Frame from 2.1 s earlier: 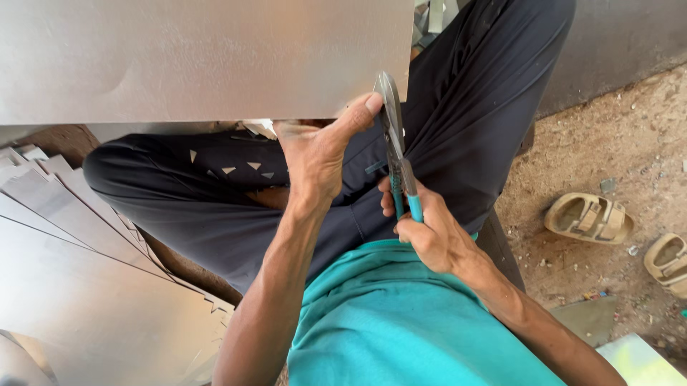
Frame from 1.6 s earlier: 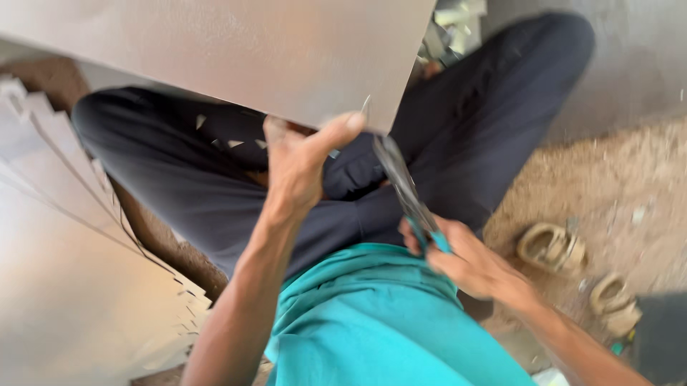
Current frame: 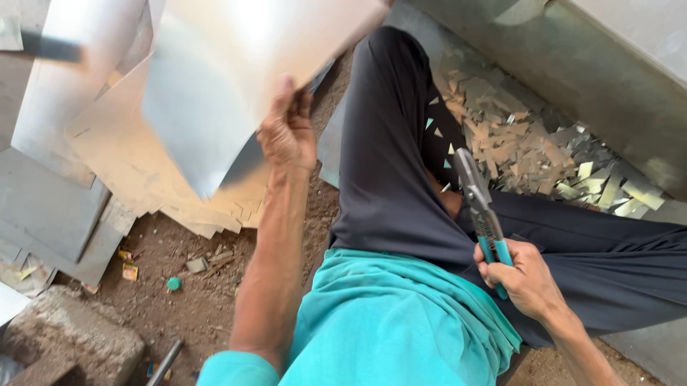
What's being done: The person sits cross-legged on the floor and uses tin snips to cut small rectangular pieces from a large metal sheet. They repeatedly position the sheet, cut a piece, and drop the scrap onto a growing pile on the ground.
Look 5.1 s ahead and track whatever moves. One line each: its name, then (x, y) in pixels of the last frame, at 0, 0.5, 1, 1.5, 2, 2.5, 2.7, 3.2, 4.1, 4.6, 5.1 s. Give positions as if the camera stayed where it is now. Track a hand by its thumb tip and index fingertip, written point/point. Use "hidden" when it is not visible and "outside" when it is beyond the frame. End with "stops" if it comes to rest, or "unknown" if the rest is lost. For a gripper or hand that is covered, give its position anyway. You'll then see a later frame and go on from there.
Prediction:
tin snips with teal handles: (481, 214) (491, 213) (499, 203) (495, 193) (494, 157) (520, 206) (544, 253) (498, 226) (542, 259) (550, 249) (516, 268)
large metal sheet: (242, 70) (261, 109) stops
large metal sheet: (644, 27) (644, 27) outside outside outside (595, 58) (546, 51) (626, 114) (636, 88) (661, 120) (607, 94)
left hand: (280, 86)/(282, 85) outside outside (443, 59)/(445, 51) (416, 101)/(388, 91) (459, 9)/(448, 27) (481, 75)/(476, 102) (492, 146)/(498, 139) (556, 139)/(541, 159) (602, 187)/(596, 180) (488, 126)/(482, 115)
right hand: (489, 269)/(480, 265) (492, 270)/(483, 266) (498, 259)/(495, 258) (511, 255)/(501, 239) (519, 206)/(507, 193) (544, 264)/(549, 264) (532, 298)/(524, 295) (481, 280)/(471, 257) (502, 304)/(492, 273) (513, 293)/(505, 278) (514, 323)/(497, 284)

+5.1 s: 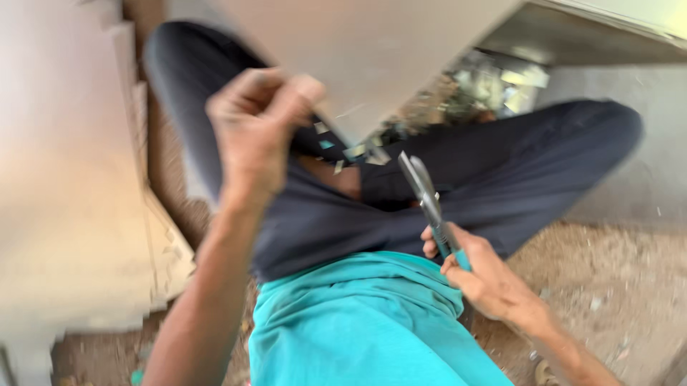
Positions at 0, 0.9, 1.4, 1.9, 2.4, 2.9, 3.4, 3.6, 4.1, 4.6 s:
tin snips with teal handles: (432, 210) (390, 164) (424, 194) (453, 188) (454, 177) (449, 186) (437, 173) (437, 210) (506, 188) (515, 164)
large metal sheet: (360, 48) (372, 29) (382, 37) (369, 23) (371, 28) (377, 17) (359, 21) (349, 27) (393, 37) (389, 37)
left hand: (325, 89)/(315, 77) (333, 134)/(334, 131) (331, 115)/(326, 99) (493, 118)/(483, 115) (493, 125)/(484, 115) (475, 123)/(462, 115) (471, 120)/(459, 110) (464, 124)/(453, 102) (426, 130)/(424, 117) (391, 122)/(395, 98)
right hand: (445, 267)/(421, 232) (413, 217)/(402, 203) (438, 239)/(435, 235) (422, 242)/(408, 205) (425, 231)/(412, 215) (430, 246)/(415, 209) (422, 240)/(408, 223) (436, 268)/(418, 240) (518, 240)/(499, 216) (539, 212)/(513, 188)

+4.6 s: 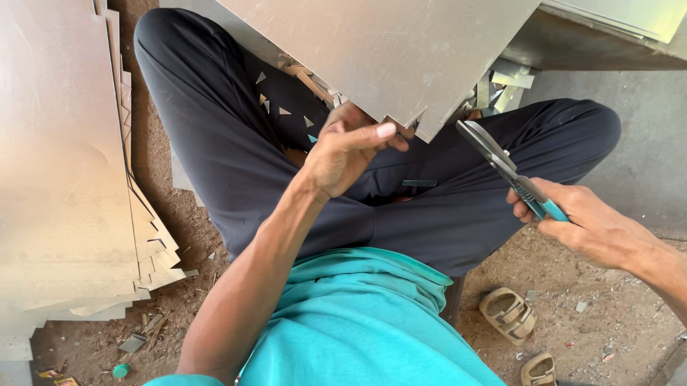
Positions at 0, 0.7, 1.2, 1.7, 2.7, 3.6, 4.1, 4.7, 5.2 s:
tin snips with teal handles: (513, 176) (500, 169) (481, 168) (488, 186) (358, 161) (405, 180) (409, 179) (435, 201) (432, 192)
large metal sheet: (392, 51) (398, 51) (395, 54) (393, 32) (401, 29) (320, 54) (293, 37) (276, 21) (387, 60)
left hand: (393, 133)/(396, 109) (423, 141)/(407, 121) (421, 134)/(384, 100) (349, 47)/(356, 45) (298, 101)/(302, 92) (398, 115)/(401, 110) (374, 99)/(373, 105) (365, 113)/(361, 100) (456, 132)/(450, 122)
right hand: (537, 224)/(511, 200) (526, 220)/(505, 195) (517, 216)/(499, 193) (513, 229)/(515, 228) (362, 223)/(353, 208) (381, 242)/(374, 199) (416, 216)/(415, 214) (418, 251)/(406, 235) (399, 244)/(392, 224)

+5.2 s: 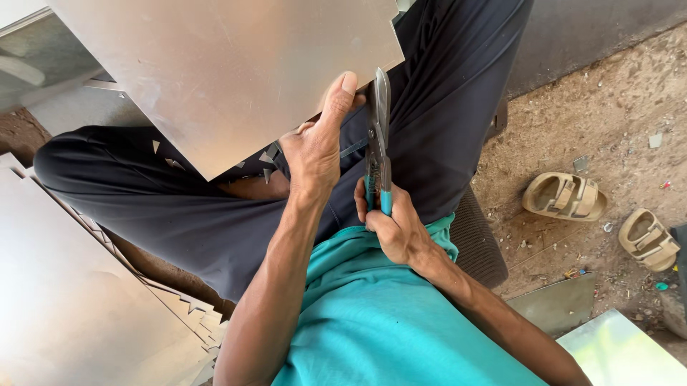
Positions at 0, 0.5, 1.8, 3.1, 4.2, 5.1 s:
tin snips with teal handles: (379, 150) (344, 186) (409, 178) (405, 129) (311, 167) (285, 174)
large metal sheet: (236, 66) (167, 111) (250, 65) (191, 45) (89, 308) (89, 308)
large metal sheet: hidden hidden hidden outside outside (214, 4)
left hand: (349, 88)/(346, 76) (193, 145)/(190, 134) (151, 136)/(147, 123) (83, 170)/(102, 164) outside (129, 172)/(132, 161)
right hand: (372, 219)/(359, 202) (388, 239)/(361, 219) (444, 222)/(430, 211) (417, 190)/(403, 185) (345, 207)/(336, 204) (320, 227)/(313, 221)

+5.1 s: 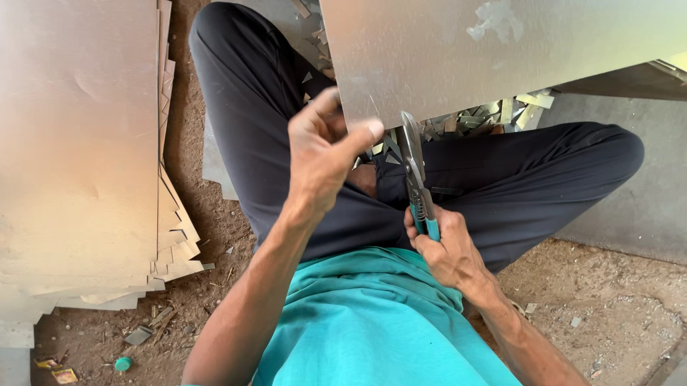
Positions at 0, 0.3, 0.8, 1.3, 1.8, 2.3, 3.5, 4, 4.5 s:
tin snips with teal handles: (416, 182) (425, 200) (476, 213) (478, 213) (466, 206) (469, 188) (460, 194) (485, 224) (506, 237)
large metal sheet: (483, 48) (424, 73) (394, 93) (387, 102) (399, 78) (429, 64) (455, 91) (456, 84) (443, 58)
left hand: (377, 111)/(369, 102) (351, 79)/(357, 121) (486, 158)/(486, 154) (482, 165)/(478, 161) (444, 132)/(434, 129) (408, 146)/(385, 106) (441, 153)/(432, 118) (445, 157)/(442, 114) (438, 127)/(449, 114)
right hand: (420, 239)/(409, 230) (436, 248)/(426, 236) (459, 274)/(445, 229) (460, 255)/(449, 238) (482, 247)/(481, 242) (490, 245)/(464, 217) (462, 251)/(447, 228) (479, 279)/(463, 264) (491, 280)/(479, 270)

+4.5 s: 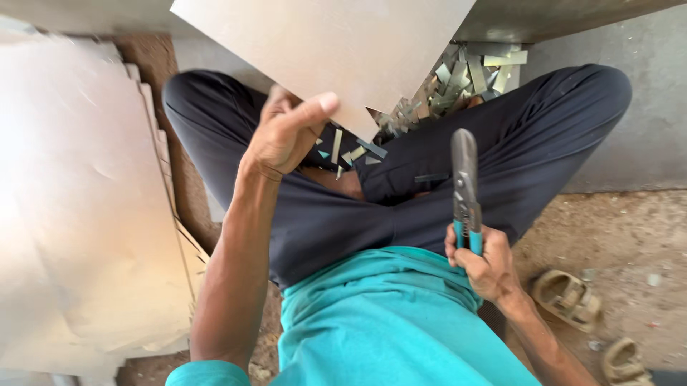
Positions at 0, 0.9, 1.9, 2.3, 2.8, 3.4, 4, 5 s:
tin snips with teal handles: (466, 202) (457, 195) (416, 206) (405, 190) (422, 200) (387, 162) (370, 139) (420, 172)
large metal sheet: (327, 48) (395, 72) (454, 96) (456, 85) outside (408, 1) (383, 16) (405, 53)
left hand: (328, 115)/(336, 99) (453, 131)/(454, 128) (353, 142)/(352, 131) (348, 130)/(336, 120) (480, 91)/(483, 105) (272, 119)/(273, 98) (270, 130)/(241, 132) (319, 103)/(330, 96)
right hand: (461, 251)/(448, 243) (441, 246)/(429, 239) (436, 264)/(416, 240) (424, 238)/(423, 236) (424, 247)/(422, 246) (427, 212)/(402, 194) (407, 170)/(412, 168) (444, 225)/(426, 208)

